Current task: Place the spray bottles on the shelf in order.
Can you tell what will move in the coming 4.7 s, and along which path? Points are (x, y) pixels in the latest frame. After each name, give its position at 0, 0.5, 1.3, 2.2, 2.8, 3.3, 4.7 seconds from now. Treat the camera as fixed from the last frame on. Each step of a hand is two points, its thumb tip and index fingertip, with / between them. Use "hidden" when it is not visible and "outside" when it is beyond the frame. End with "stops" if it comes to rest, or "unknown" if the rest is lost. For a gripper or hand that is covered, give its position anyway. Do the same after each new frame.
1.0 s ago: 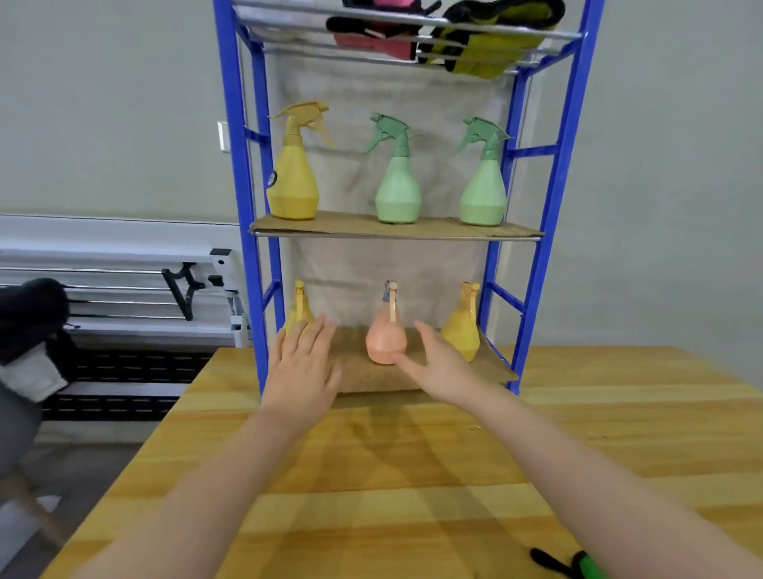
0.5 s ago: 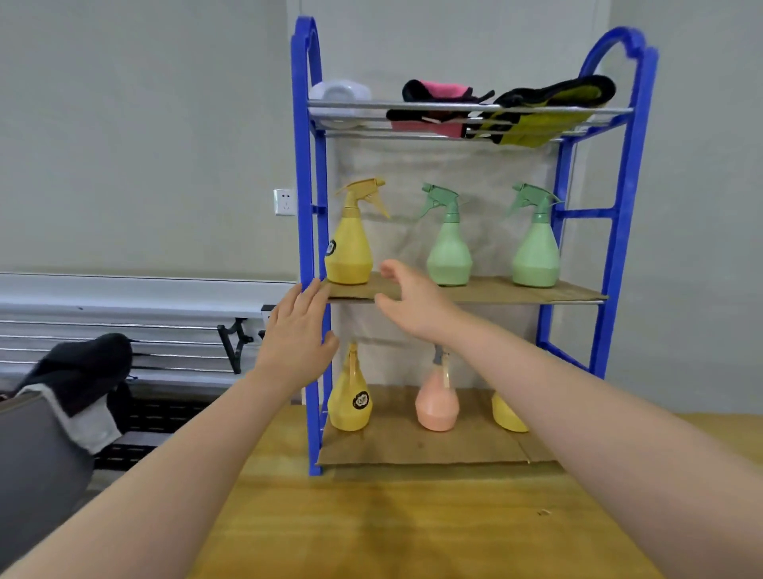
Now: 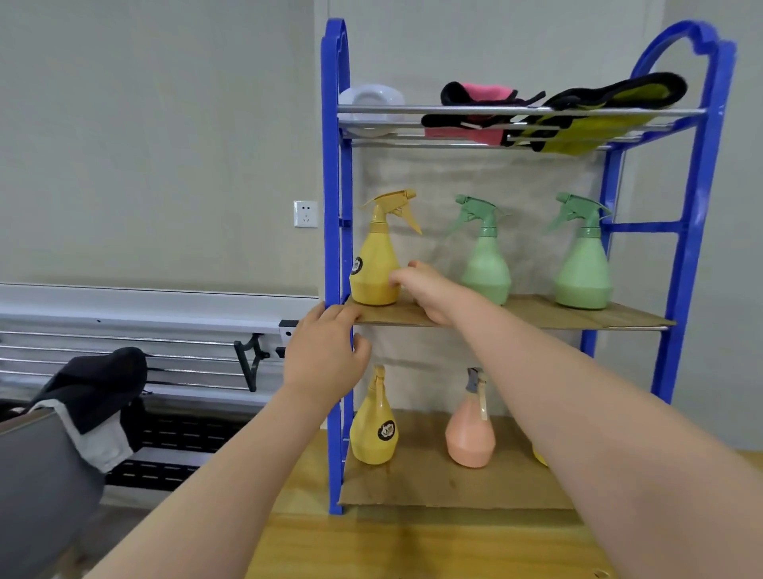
left hand: (354, 335)/(357, 319) (350, 338)/(356, 318) (348, 338)/(356, 314) (347, 335)/(358, 312) (407, 349)/(413, 309) (445, 358)/(453, 323) (441, 366)/(454, 327)
right hand: (383, 282)/(400, 271) (371, 270)/(382, 255) (359, 266)/(393, 252) (357, 253)/(398, 244) (483, 280)/(487, 261) (482, 282)/(504, 271) (461, 279)/(487, 254)

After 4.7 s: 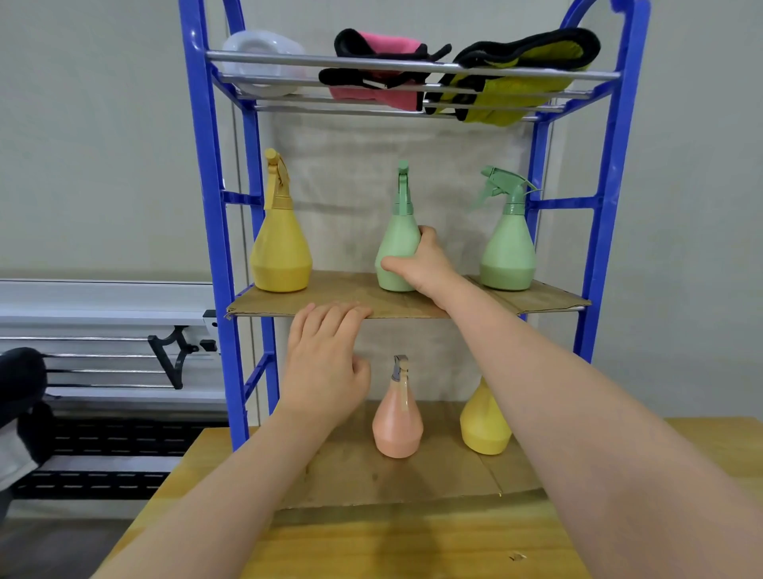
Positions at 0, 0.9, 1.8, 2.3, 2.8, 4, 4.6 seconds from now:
green spray bottle: (509, 241) (509, 241) (494, 239) (491, 239) (494, 240) (510, 240) (511, 240)
left hand: (351, 359)/(366, 314) (364, 338)/(374, 303) (440, 342)/(442, 320) (438, 345)/(441, 322) (436, 346)/(441, 323) (436, 348)/(442, 323) (352, 344)/(359, 312)
right hand: (381, 261)/(412, 233) (485, 258)/(482, 236) (474, 260)/(513, 250) (477, 253)/(506, 241) (475, 262)/(507, 238) (490, 264)/(524, 240) (392, 267)/(431, 226)

